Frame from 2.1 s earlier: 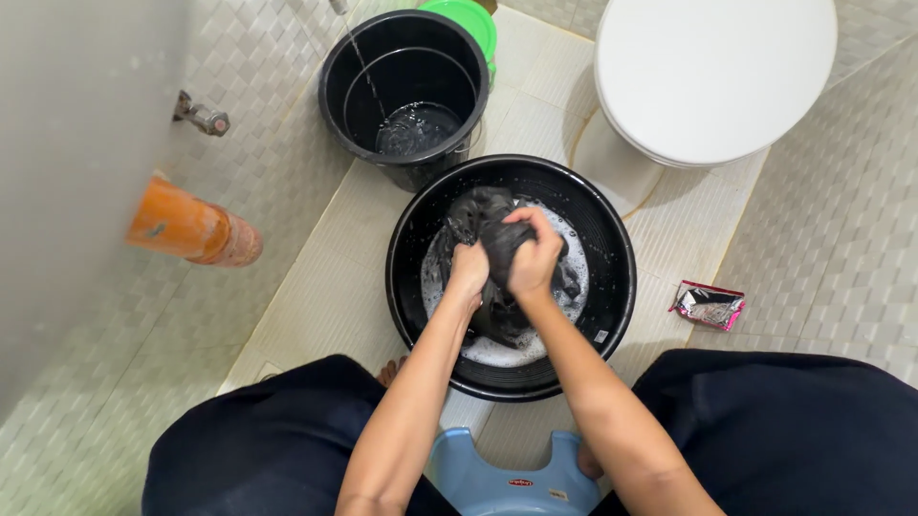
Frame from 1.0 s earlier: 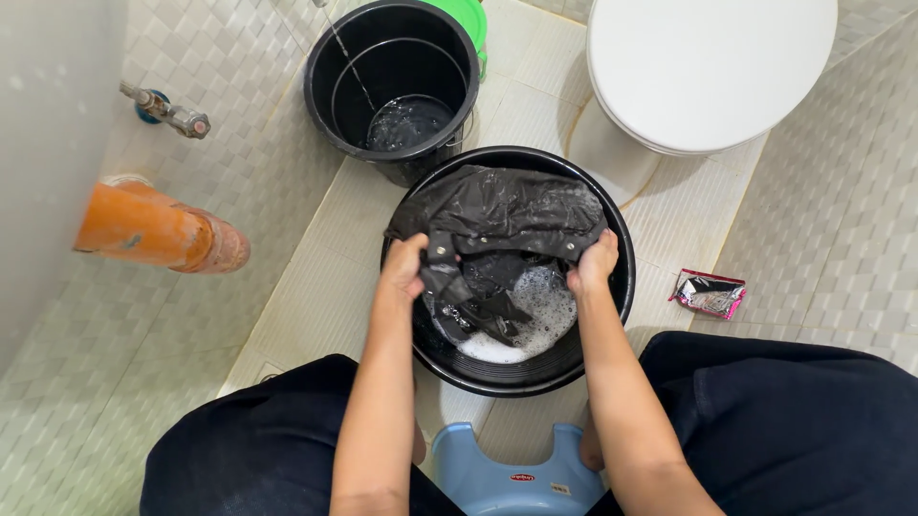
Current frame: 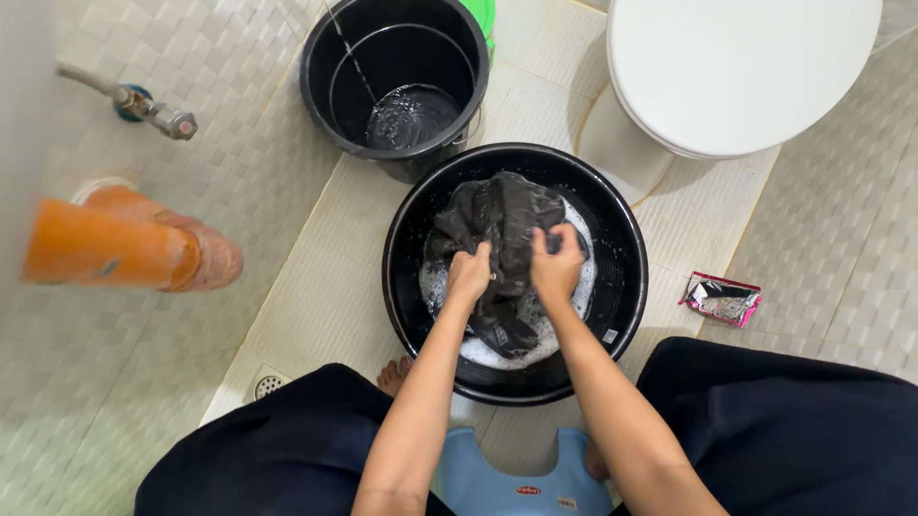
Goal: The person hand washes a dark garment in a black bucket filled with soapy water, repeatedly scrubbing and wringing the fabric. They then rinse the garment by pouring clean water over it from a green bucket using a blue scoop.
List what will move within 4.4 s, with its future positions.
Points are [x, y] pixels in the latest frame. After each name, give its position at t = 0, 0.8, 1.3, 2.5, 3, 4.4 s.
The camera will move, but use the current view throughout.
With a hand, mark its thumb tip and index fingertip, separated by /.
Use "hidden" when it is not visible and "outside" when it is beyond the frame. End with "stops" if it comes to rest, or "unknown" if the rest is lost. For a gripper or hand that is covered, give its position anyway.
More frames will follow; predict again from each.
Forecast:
dark grey garment: [502, 251] [496, 274] [500, 274] [557, 153] [529, 226] [528, 226]
left hand: [485, 247]/[477, 263] [487, 315]/[472, 308] [476, 306]/[469, 277] [535, 114]/[523, 48] [475, 222]/[452, 194] [483, 191]/[469, 155]
right hand: [539, 228]/[552, 233] [529, 288]/[525, 250] [546, 309]/[549, 296] [577, 167]/[579, 146] [637, 173]/[634, 164] [609, 168]/[604, 178]

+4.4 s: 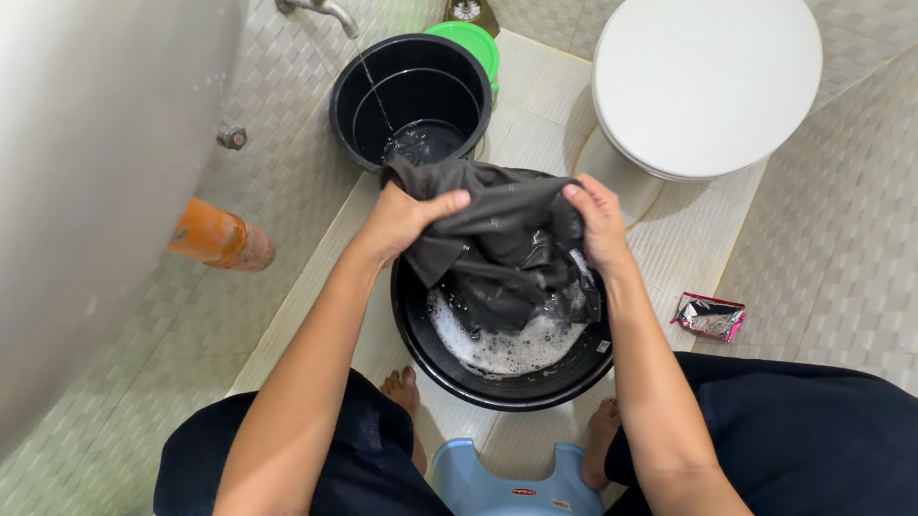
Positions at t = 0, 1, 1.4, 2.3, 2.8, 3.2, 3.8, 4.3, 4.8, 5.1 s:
dark grey garment: [499, 236] [508, 251] [501, 269] [471, 218] [499, 233] [490, 247] [495, 245] [505, 270] [516, 257] [489, 264]
left hand: [460, 201]/[450, 174] [492, 210]/[500, 234] [507, 222]/[501, 232] [452, 148]/[469, 140] [444, 227]/[450, 200] [465, 213]/[477, 226] [486, 244]/[498, 271] [506, 243]/[508, 264] [483, 268]/[480, 258] [462, 227]/[467, 214]
right hand: [568, 192]/[565, 201] [500, 219]/[501, 237] [548, 183]/[544, 208] [519, 257]/[527, 240] [595, 181]/[587, 159] [502, 264]/[497, 242] [494, 232]/[500, 255] [535, 203]/[538, 226] [553, 212]/[577, 170] [498, 278]/[523, 221]

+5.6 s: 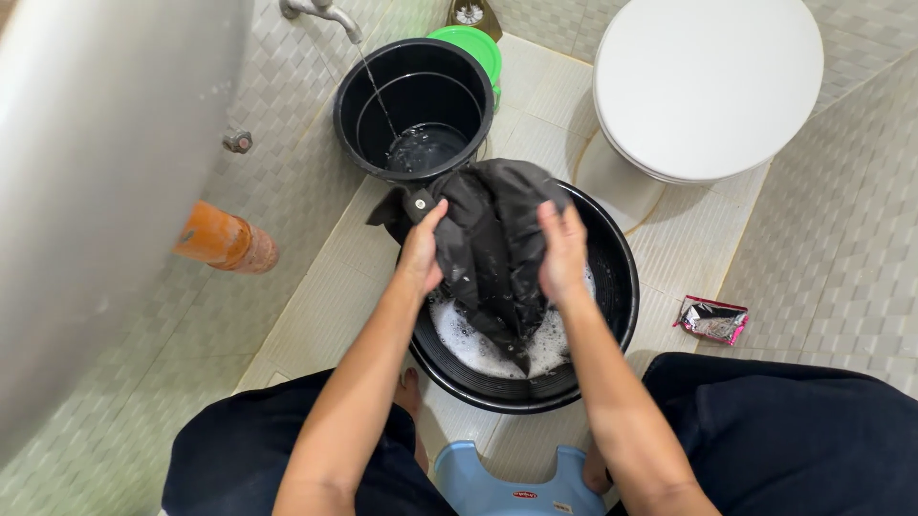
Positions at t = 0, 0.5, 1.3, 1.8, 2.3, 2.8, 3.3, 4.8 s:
dark grey garment: [492, 251] [496, 250] [523, 255] [534, 248] [504, 245] [506, 253] [510, 254] [515, 266]
left hand: [443, 204]/[466, 210] [476, 223]/[505, 229] [468, 217]/[501, 241] [474, 222]/[484, 225] [497, 229]/[515, 228] [498, 228]/[520, 233] [478, 271]/[465, 259] [478, 245]/[502, 255]
right hand: [545, 208]/[535, 195] [489, 231]/[501, 239] [584, 194]/[584, 190] [622, 187]/[635, 191] [517, 203]/[525, 227] [512, 217]/[513, 231] [589, 224]/[629, 214] [487, 252]/[487, 265]

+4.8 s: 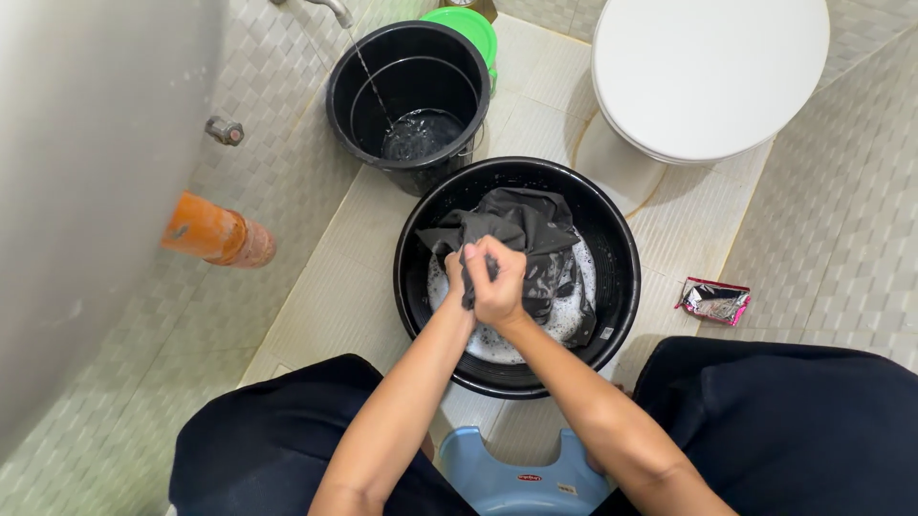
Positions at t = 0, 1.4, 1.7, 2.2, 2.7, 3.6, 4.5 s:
dark grey garment: [516, 251] [506, 288] [513, 290] [518, 277] [504, 311] [503, 311] [508, 275]
left hand: [478, 231]/[503, 240] [495, 282]/[490, 256] [496, 294]/[488, 271] [498, 250]/[492, 220] [479, 270]/[478, 246] [482, 283]/[490, 262] [462, 273]/[459, 257]
right hand: [488, 237]/[488, 251] [514, 275]/[536, 242] [536, 279]/[548, 260] [541, 243]/[547, 230] [510, 270]/[516, 246] [508, 304]/[500, 274] [555, 241]/[551, 220]

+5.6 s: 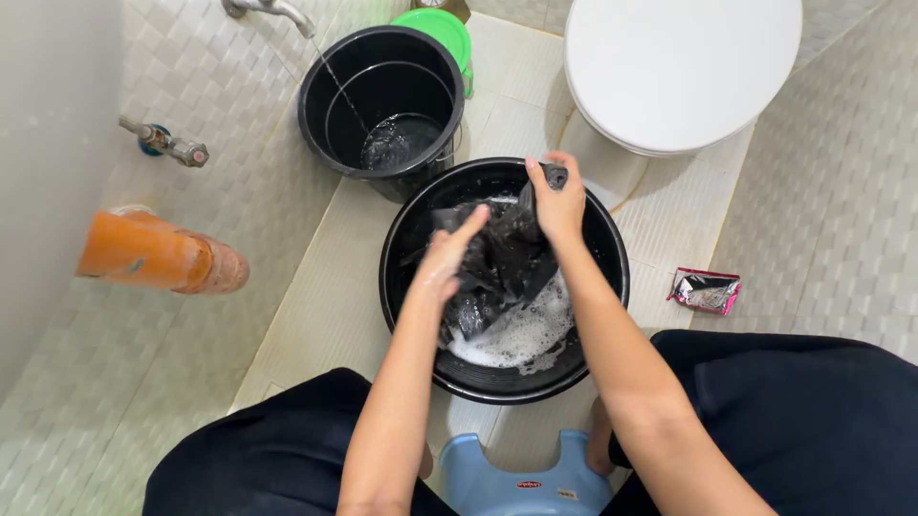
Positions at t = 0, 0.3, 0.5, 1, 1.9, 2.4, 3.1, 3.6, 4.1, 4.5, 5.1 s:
dark grey garment: [502, 258] [494, 263] [507, 259] [494, 239] [506, 248] [495, 261] [499, 256] [506, 233] [492, 242] [510, 244] [497, 240]
left hand: [483, 218]/[477, 229] [478, 287]/[471, 284] [496, 282]/[502, 272] [441, 223]/[465, 215] [452, 221]/[479, 214] [448, 259]/[467, 242] [467, 218]/[490, 228] [464, 249]/[470, 248] [455, 247]/[463, 246] [465, 234]/[493, 239] [419, 219]/[448, 212]
right hand: [530, 162]/[549, 160] [547, 248]/[555, 213] [533, 284]/[546, 239] [536, 234]/[530, 220] [564, 193]/[553, 203] [460, 288]/[454, 285] [531, 209]/[549, 191] [509, 252]/[513, 257] [495, 232]/[512, 253] [482, 236]/[481, 248] [580, 204]/[581, 192]

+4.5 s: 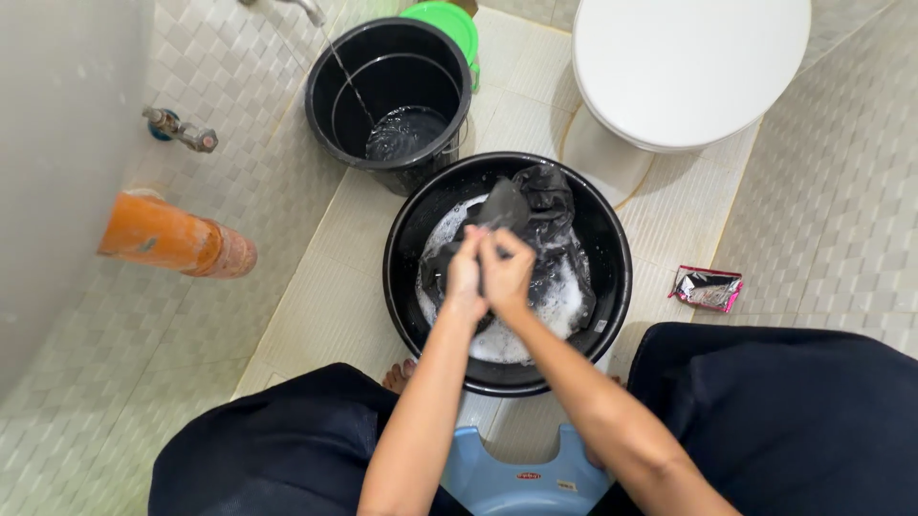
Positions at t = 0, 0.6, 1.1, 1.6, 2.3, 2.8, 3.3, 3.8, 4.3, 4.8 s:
dark grey garment: [514, 236] [500, 233] [493, 233] [502, 228] [497, 245] [506, 264] [495, 281] [488, 286] [493, 266] [497, 248]
left hand: [469, 227]/[497, 233] [424, 211]/[452, 204] [424, 221]/[448, 217] [489, 233]/[515, 237] [436, 258]/[428, 263] [480, 303]/[447, 290] [488, 313]/[479, 293] [468, 261]/[461, 271] [476, 236]/[493, 240] [454, 211]/[479, 211]
right hand: [486, 228]/[485, 240] [584, 198]/[585, 187] [576, 197]/[564, 196] [506, 225]/[517, 241] [449, 308]/[454, 285] [508, 326]/[523, 308] [528, 241]/[529, 231] [480, 263]/[490, 256] [491, 216]/[493, 227] [546, 142]/[553, 112]

